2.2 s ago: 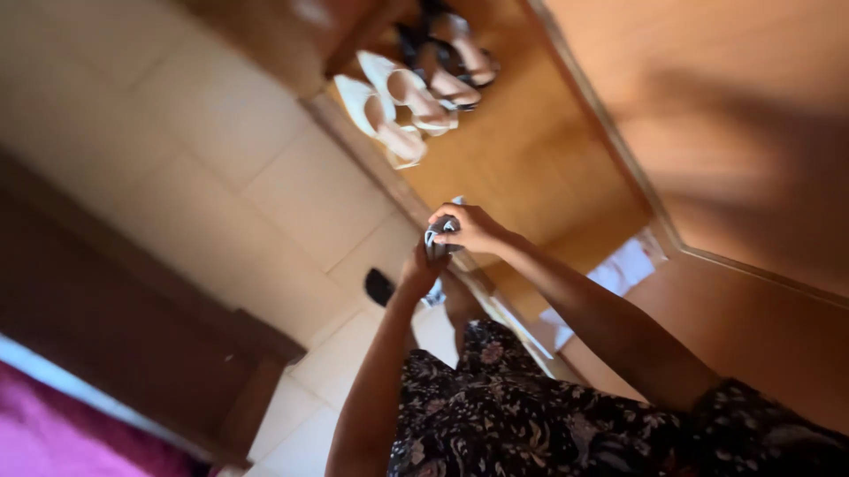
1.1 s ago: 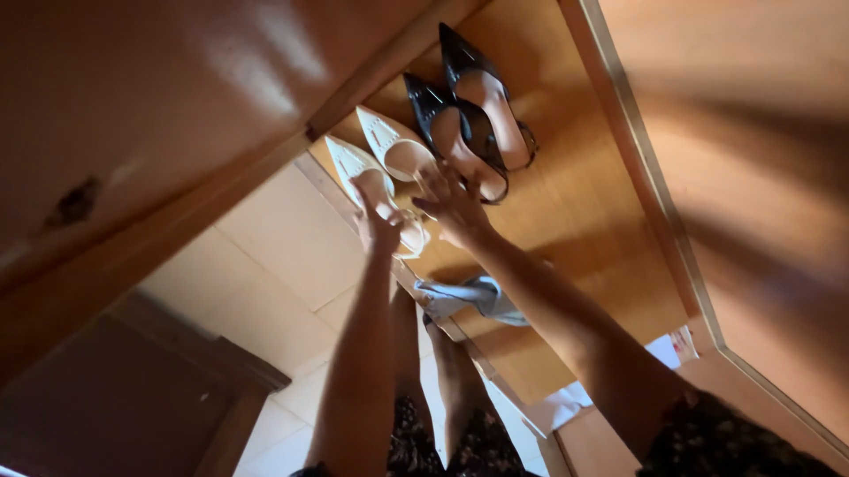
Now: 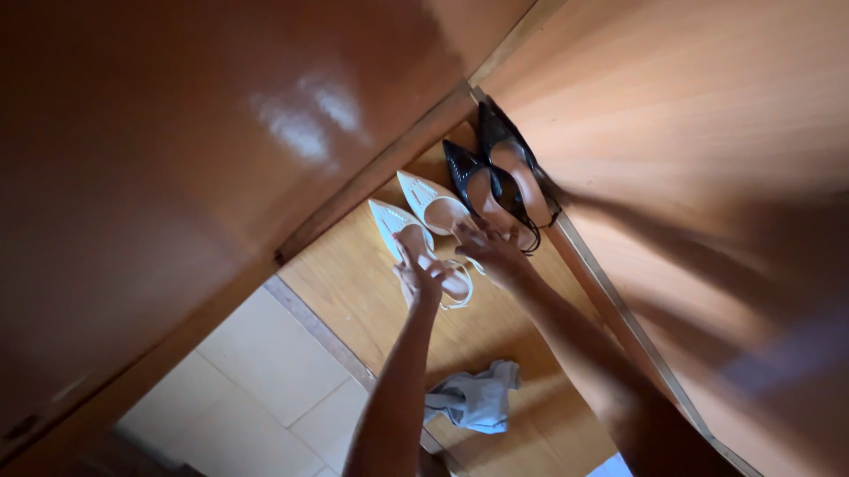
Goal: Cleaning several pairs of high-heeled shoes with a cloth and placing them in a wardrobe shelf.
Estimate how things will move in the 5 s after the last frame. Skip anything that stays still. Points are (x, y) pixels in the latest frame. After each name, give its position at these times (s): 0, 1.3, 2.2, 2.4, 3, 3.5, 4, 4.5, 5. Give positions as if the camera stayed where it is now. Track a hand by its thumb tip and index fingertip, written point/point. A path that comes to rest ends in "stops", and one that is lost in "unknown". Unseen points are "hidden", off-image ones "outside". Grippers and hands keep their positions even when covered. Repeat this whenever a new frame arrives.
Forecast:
light blue-grey cloth: (474, 397) (421, 398) outside outside outside outside outside outside hidden
white pointed high heel: (443, 215) (452, 230) (452, 230) (452, 230) hidden hidden hidden hidden hidden
black patent high heel: (486, 196) (500, 227) (500, 227) (500, 227) hidden hidden hidden hidden hidden
black patent high heel: (513, 164) (519, 225) (519, 225) (519, 225) hidden hidden hidden hidden hidden
left hand: (448, 276)/(395, 236) (425, 433)/(421, 399) outside outside outside outside outside outside outside
right hand: (461, 255)/(455, 228) (447, 400)/(443, 397) outside outside outside outside outside outside outside

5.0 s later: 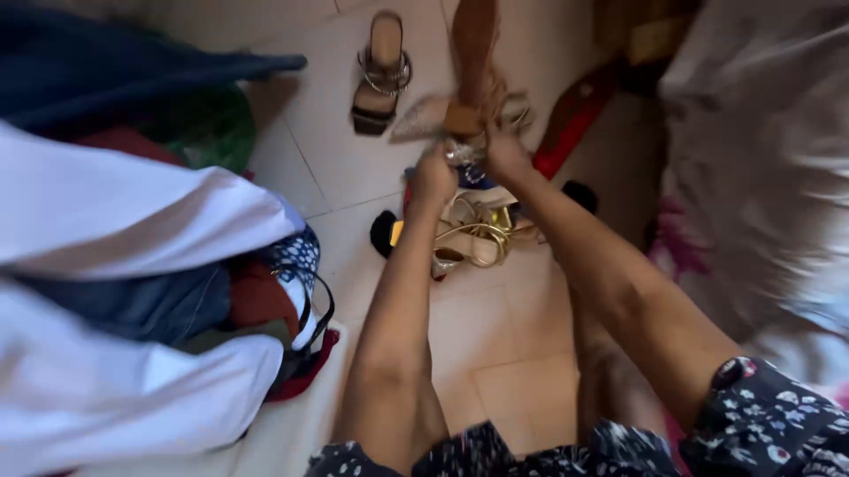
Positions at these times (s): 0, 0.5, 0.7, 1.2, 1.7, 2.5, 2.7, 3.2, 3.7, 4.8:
sparkly pointed high heel: (424, 119) (413, 113) (412, 129) (505, 264) (721, 462) outside outside outside outside outside
brown block-heel sandal: (471, 64) (459, 56) (434, 56) (445, 55) stops
left hand: (444, 165)/(447, 148) (437, 136)/(434, 115) (434, 132)/(429, 121) (495, 304)/(493, 286) outside/(721, 456) outside outside outside outside outside
right hand: (484, 161)/(481, 123) (450, 105)/(460, 66) (435, 78)/(449, 42) (559, 197)/(561, 179) outside outside outside outside outside outside

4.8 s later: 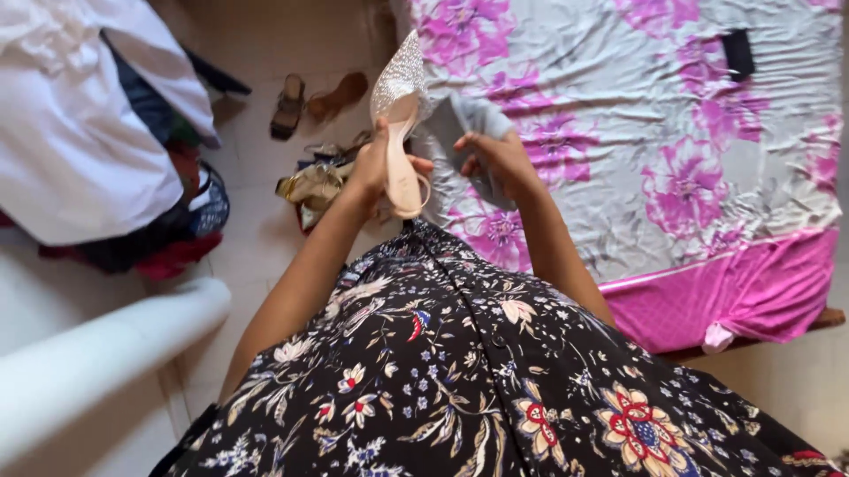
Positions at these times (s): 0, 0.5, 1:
light blue-grey cloth: (471, 135) (511, 106) (409, 141)
sparkly pointed high heel: (399, 122) (386, 98) (402, 101)
left hand: (380, 120)/(416, 146) (369, 101)/(408, 143) (370, 110)/(397, 137)
right hand: (469, 136)/(462, 143) (528, 164)/(513, 134) (415, 155)/(418, 119)

